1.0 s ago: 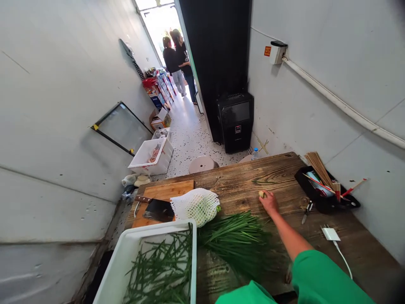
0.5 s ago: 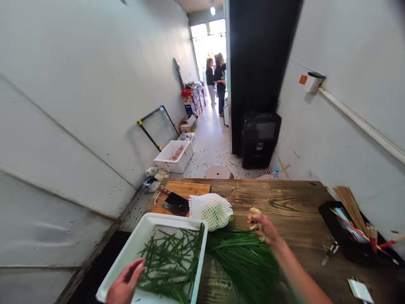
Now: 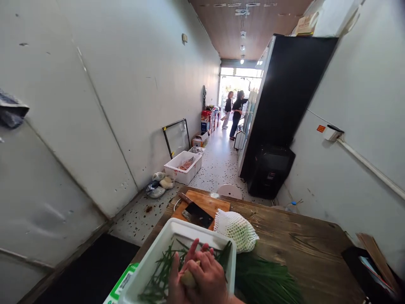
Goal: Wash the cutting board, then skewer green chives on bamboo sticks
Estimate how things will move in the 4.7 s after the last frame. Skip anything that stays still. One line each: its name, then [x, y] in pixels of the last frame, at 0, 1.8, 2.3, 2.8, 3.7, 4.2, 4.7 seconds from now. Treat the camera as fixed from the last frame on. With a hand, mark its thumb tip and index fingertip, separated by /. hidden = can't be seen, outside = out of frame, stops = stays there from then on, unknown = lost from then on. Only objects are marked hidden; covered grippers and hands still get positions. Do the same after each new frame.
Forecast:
white plastic tray with chives: [180, 262] [180, 262] [180, 262] [180, 262] [180, 277] [215, 247] [247, 221]

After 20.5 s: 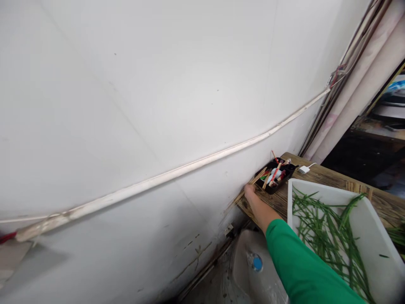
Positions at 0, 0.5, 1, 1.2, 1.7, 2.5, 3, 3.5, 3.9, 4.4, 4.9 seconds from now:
bundle of bamboo skewers: hidden hidden [230, 244] [231, 248] [236, 227] [216, 275] [207, 293] outside outside outside outside

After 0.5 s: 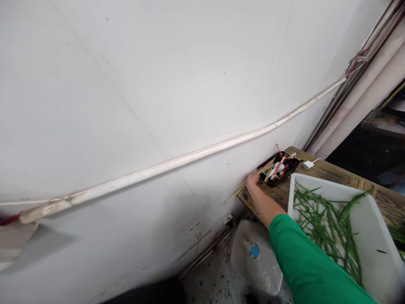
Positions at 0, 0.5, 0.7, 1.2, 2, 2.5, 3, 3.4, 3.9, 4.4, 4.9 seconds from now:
bundle of bamboo skewers: hidden [231, 233] [231, 237] [237, 218] [216, 261] [207, 275] [218, 291] outside outside outside outside

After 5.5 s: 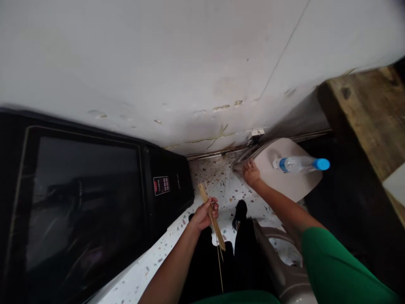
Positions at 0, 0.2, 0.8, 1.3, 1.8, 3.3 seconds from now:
bundle of bamboo skewers: [212, 217] [208, 218] [212, 219] [209, 211] [205, 194] [202, 196]
beige plastic stool: [282, 171] [285, 172] [292, 178] stops
left hand: [212, 197]/[216, 201] [209, 201]/[212, 203] [213, 201]/[214, 202] [209, 197]/[211, 197] [204, 186]/[206, 188] [203, 190]/[204, 191]
right hand: [243, 173]/[239, 170] [247, 174]/[244, 172] [260, 189]/[253, 186] [242, 196]/[239, 194] [225, 202]/[222, 209] unknown

